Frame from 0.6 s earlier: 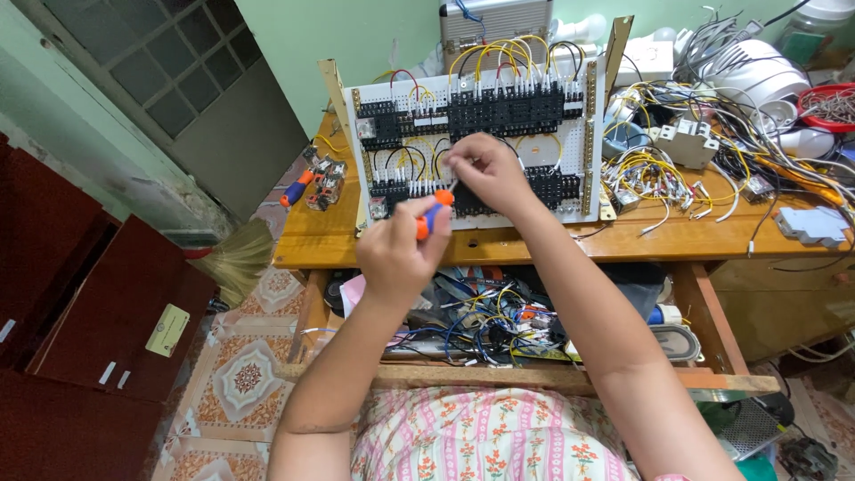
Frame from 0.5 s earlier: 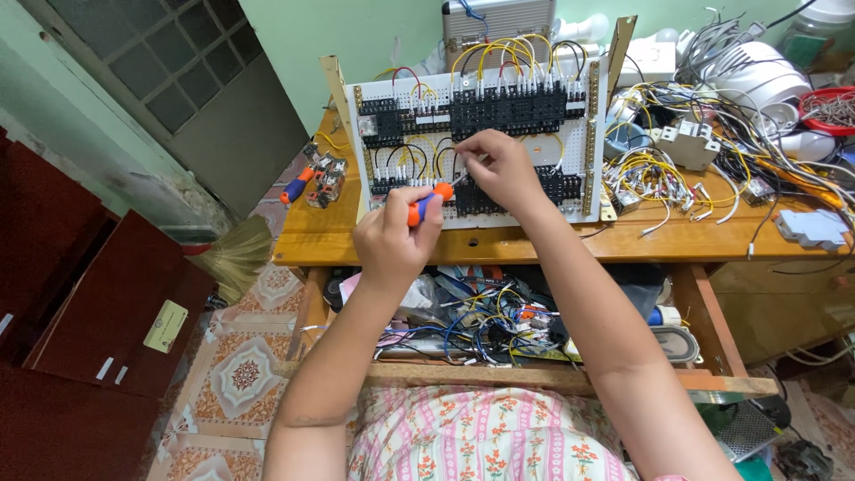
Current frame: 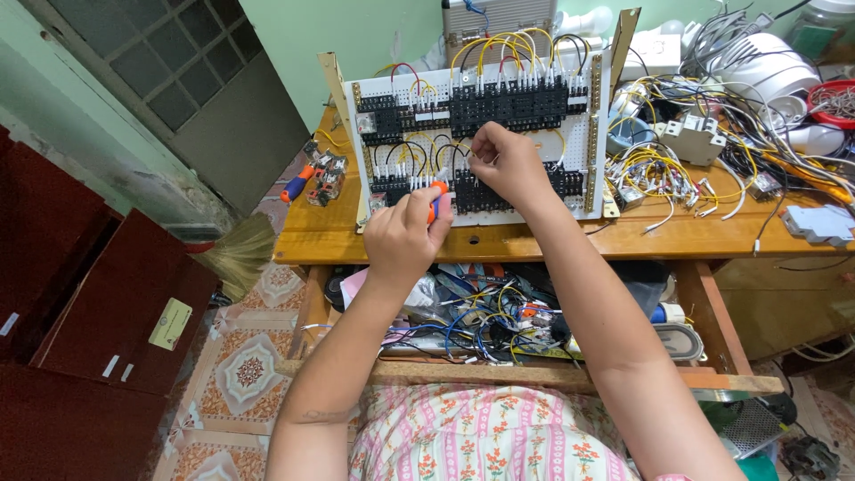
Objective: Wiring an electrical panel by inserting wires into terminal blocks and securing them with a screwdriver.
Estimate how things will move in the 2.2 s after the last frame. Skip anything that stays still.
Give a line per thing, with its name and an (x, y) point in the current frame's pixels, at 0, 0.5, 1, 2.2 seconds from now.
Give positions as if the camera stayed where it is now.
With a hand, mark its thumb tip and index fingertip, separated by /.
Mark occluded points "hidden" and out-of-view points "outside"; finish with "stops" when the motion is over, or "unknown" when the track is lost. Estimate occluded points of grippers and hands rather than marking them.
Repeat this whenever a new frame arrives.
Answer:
orange and blue screwdriver: (436, 200) (444, 202) (456, 191) (342, 177)
left hand: (451, 198)/(437, 193) (455, 203)/(441, 199) (468, 207)/(475, 184) (298, 195)/(311, 183)
right hand: (475, 163)/(473, 149) (475, 159)/(466, 142) (473, 159)/(464, 142) (506, 155)/(513, 125)

